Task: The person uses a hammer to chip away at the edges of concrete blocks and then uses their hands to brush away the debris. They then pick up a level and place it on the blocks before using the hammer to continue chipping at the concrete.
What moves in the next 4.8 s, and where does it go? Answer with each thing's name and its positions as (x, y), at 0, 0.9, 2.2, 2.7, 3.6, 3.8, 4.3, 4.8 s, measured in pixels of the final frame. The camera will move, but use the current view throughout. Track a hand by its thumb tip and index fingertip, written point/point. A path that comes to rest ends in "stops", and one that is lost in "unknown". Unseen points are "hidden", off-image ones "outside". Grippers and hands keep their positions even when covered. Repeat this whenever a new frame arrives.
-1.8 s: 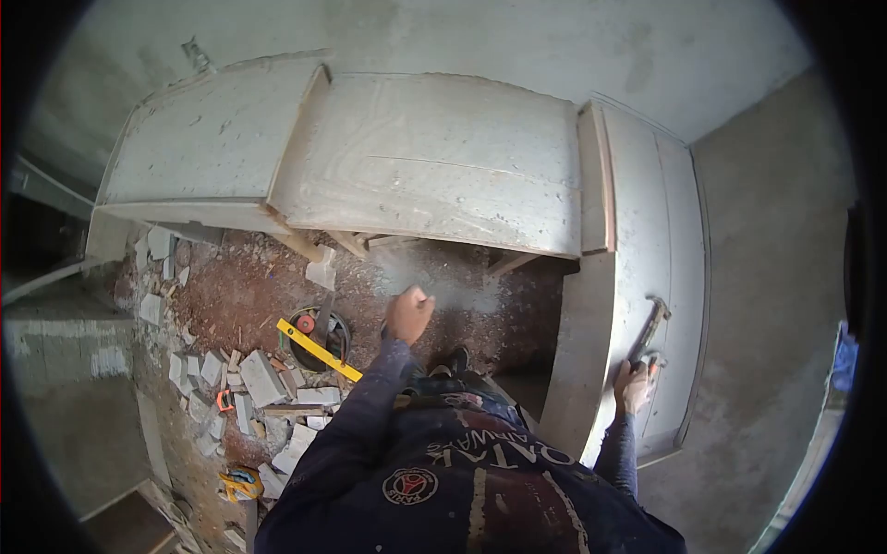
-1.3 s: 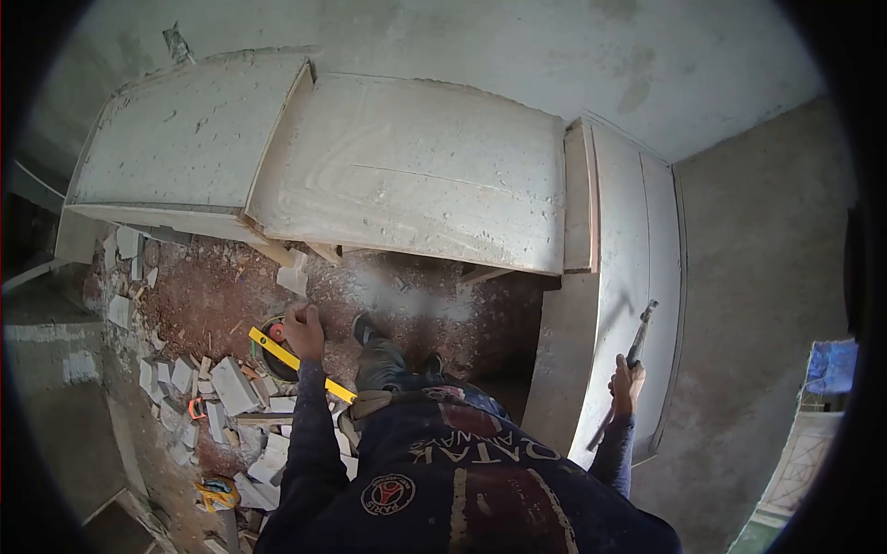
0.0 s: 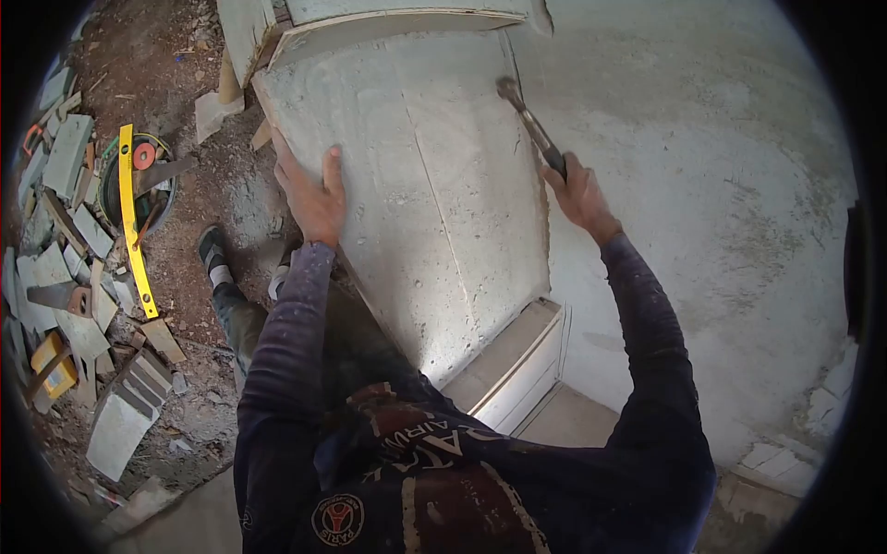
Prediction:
claw hammer with dark grip: (535, 129) (531, 116) (536, 125) (546, 148) (544, 143) (542, 155) (549, 154) (552, 152)
right hand: (546, 170)/(562, 170) (546, 153)/(559, 144) (554, 157)/(573, 160) (556, 167)/(576, 165) (555, 168)/(570, 164) (558, 182)/(576, 186) (565, 175)/(581, 173) (569, 172)/(583, 166)

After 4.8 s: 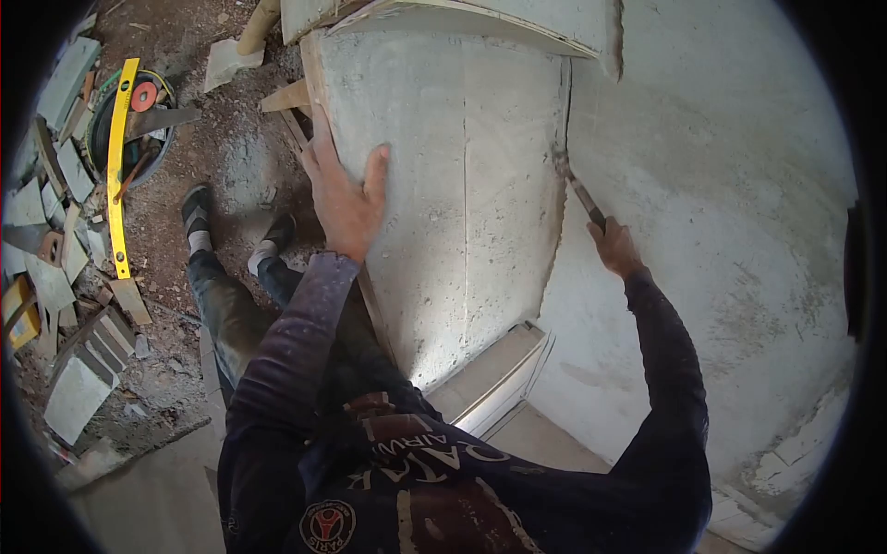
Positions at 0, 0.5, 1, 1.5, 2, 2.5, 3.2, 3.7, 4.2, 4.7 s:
claw hammer with dark grip: (581, 193) (577, 210) (580, 183) (580, 170) (581, 158) (602, 150) (577, 199) (577, 202) (583, 180) (582, 171)
right hand: (591, 216)/(605, 212) (587, 231)/(599, 224) (587, 207)/(601, 202) (588, 199)/(600, 191) (587, 190)/(597, 186) (592, 185)/(604, 175) (587, 216)/(603, 222) (585, 227)/(600, 227) (594, 200)/(606, 196) (590, 200)/(606, 196)

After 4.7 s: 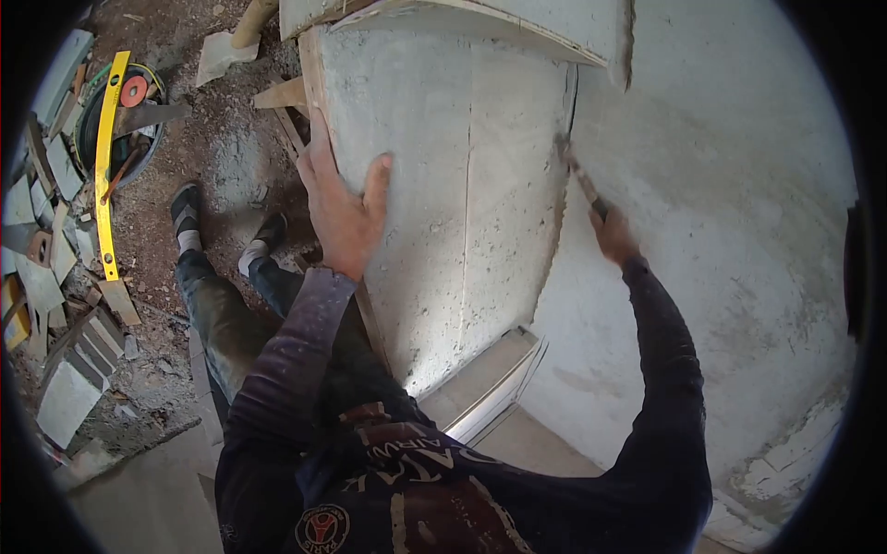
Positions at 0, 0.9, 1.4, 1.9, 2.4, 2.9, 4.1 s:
claw hammer with dark grip: (582, 179) (690, 119) (675, 115) (673, 110) (692, 128) (636, 125) (258, 391)
left hand: (389, 158)/(315, 118) (391, 158)/(317, 116) (391, 159)/(317, 116) (390, 159)/(317, 116) (391, 158)/(316, 116) (387, 158)/(316, 117) (73, 101)/(71, 105)
right hand: (590, 209)/(605, 205) (617, 161)/(621, 155) (609, 163)/(616, 162) (607, 171)/(618, 172) (620, 169)/(627, 168) (610, 179)/(622, 172) (207, 419)/(220, 415)

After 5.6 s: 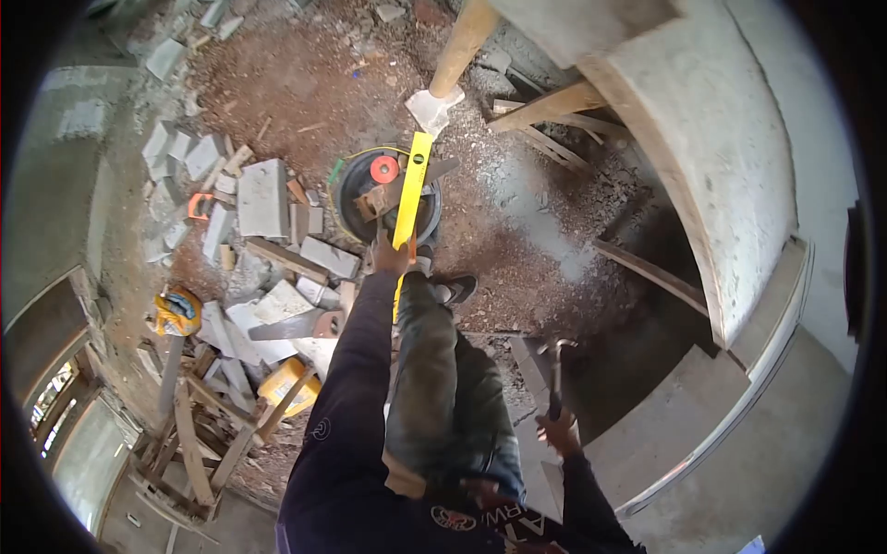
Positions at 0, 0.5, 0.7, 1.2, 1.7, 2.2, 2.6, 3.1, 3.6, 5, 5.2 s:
claw hammer with dark grip: (557, 379) (515, 338) (519, 317) (516, 389) (423, 458) (378, 455) (343, 451) (312, 432) (331, 443) (483, 436) (599, 414)
yellow spirit level: (406, 222) (330, 201) (335, 187) (380, 203) (442, 275) (447, 396) (425, 498) (362, 510) (397, 487) (387, 491) (387, 491)
black bucket of tools: (385, 198) (389, 202) (389, 200) (408, 211) (470, 276) (479, 404) (459, 503) (399, 496) (380, 484) (390, 477) (390, 477)
left hand: (403, 245)/(383, 229) (344, 192)/(330, 184) (350, 175)/(341, 178) (399, 225)/(399, 221) (446, 309)/(448, 300) (457, 417)/(457, 409) (437, 523)/(437, 514) (376, 524)/(382, 513) (391, 509)/(415, 499) (683, 267)/(686, 261) (639, 253)/(648, 243)
right hand: (537, 417)/(546, 417) (506, 377)/(516, 379) (505, 357)/(513, 359) (495, 423)/(502, 425) (402, 455)/(393, 457) (362, 458)/(350, 454) (334, 448)/(325, 446) (320, 424)/(319, 420) (337, 441)/(332, 437) (482, 433)/(466, 437) (583, 432)/(568, 437)

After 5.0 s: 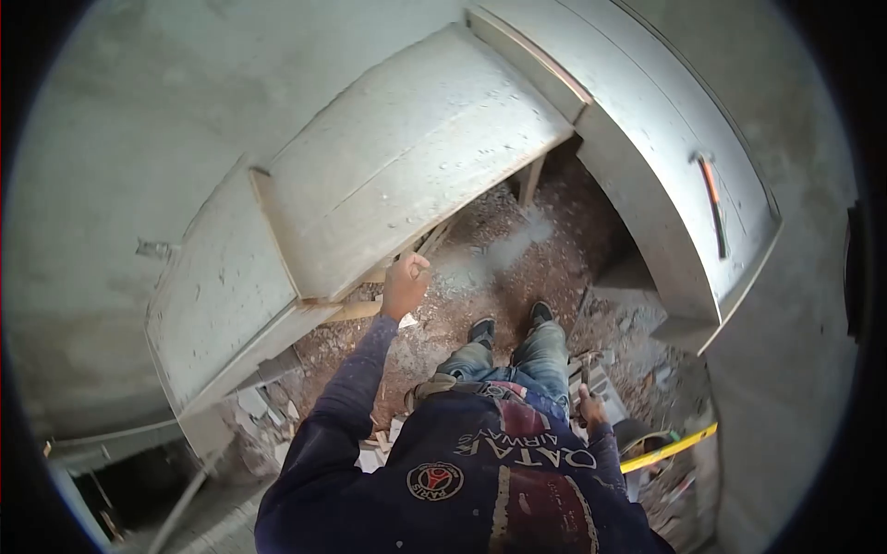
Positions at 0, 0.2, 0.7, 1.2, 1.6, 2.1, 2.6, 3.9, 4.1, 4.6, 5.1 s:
claw hammer with dark grip: (583, 385) (578, 301) (445, 237) (403, 340) (437, 344) (468, 347) (570, 392) hidden hidden hidden hidden
left hand: (426, 274)/(425, 268) (412, 310)/(410, 300) (333, 326)/(328, 320) (289, 302)/(281, 292) (289, 304)/(282, 299) (298, 307)/(288, 312) (364, 241)/(364, 241) (571, 93)/(564, 112) (565, 95)/(565, 119) (598, 118)/(577, 124) (393, 238)/(388, 229)
right hand: (578, 386)/(576, 398) (584, 322)/(586, 334) (457, 271)/(469, 268) (406, 372)/(419, 365) (425, 372)/(433, 378) (463, 361)/(462, 371) (572, 377)/(570, 381) (627, 351)/(621, 360) (631, 349)/(625, 358) (629, 348)/(626, 354) (600, 364)/(599, 361)

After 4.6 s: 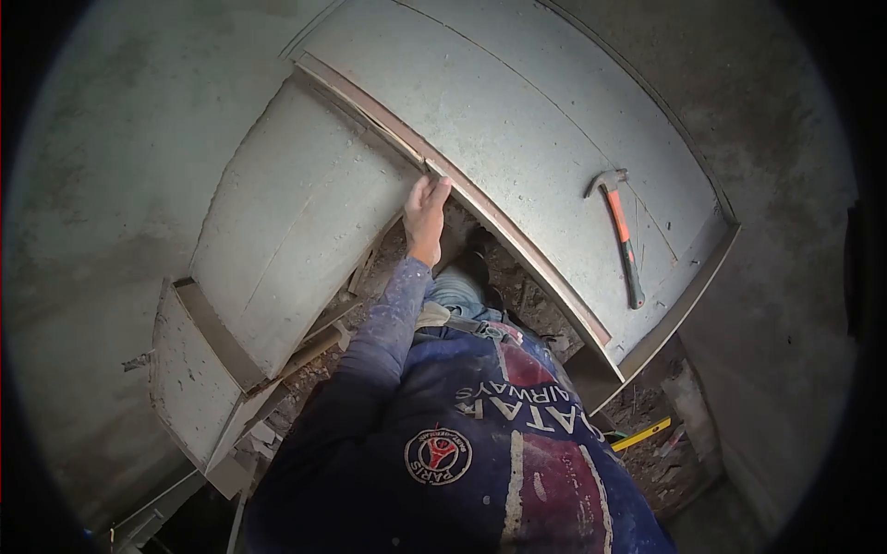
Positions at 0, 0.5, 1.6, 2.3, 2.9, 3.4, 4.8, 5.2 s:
claw hammer with dark grip: hidden hidden (205, 286) (189, 289) (169, 309) (169, 308) (177, 282) (191, 253)
left hand: (438, 183)/(428, 180) (274, 365)/(268, 360) (234, 398)/(233, 417) unknown
right hand: (546, 374)/(545, 377) (527, 380)/(527, 376) (214, 283)/(207, 269) (191, 281)/(182, 274) (190, 302)/(182, 294) (189, 300)/(182, 292) (192, 275)/(183, 266) (194, 246)/(184, 236)

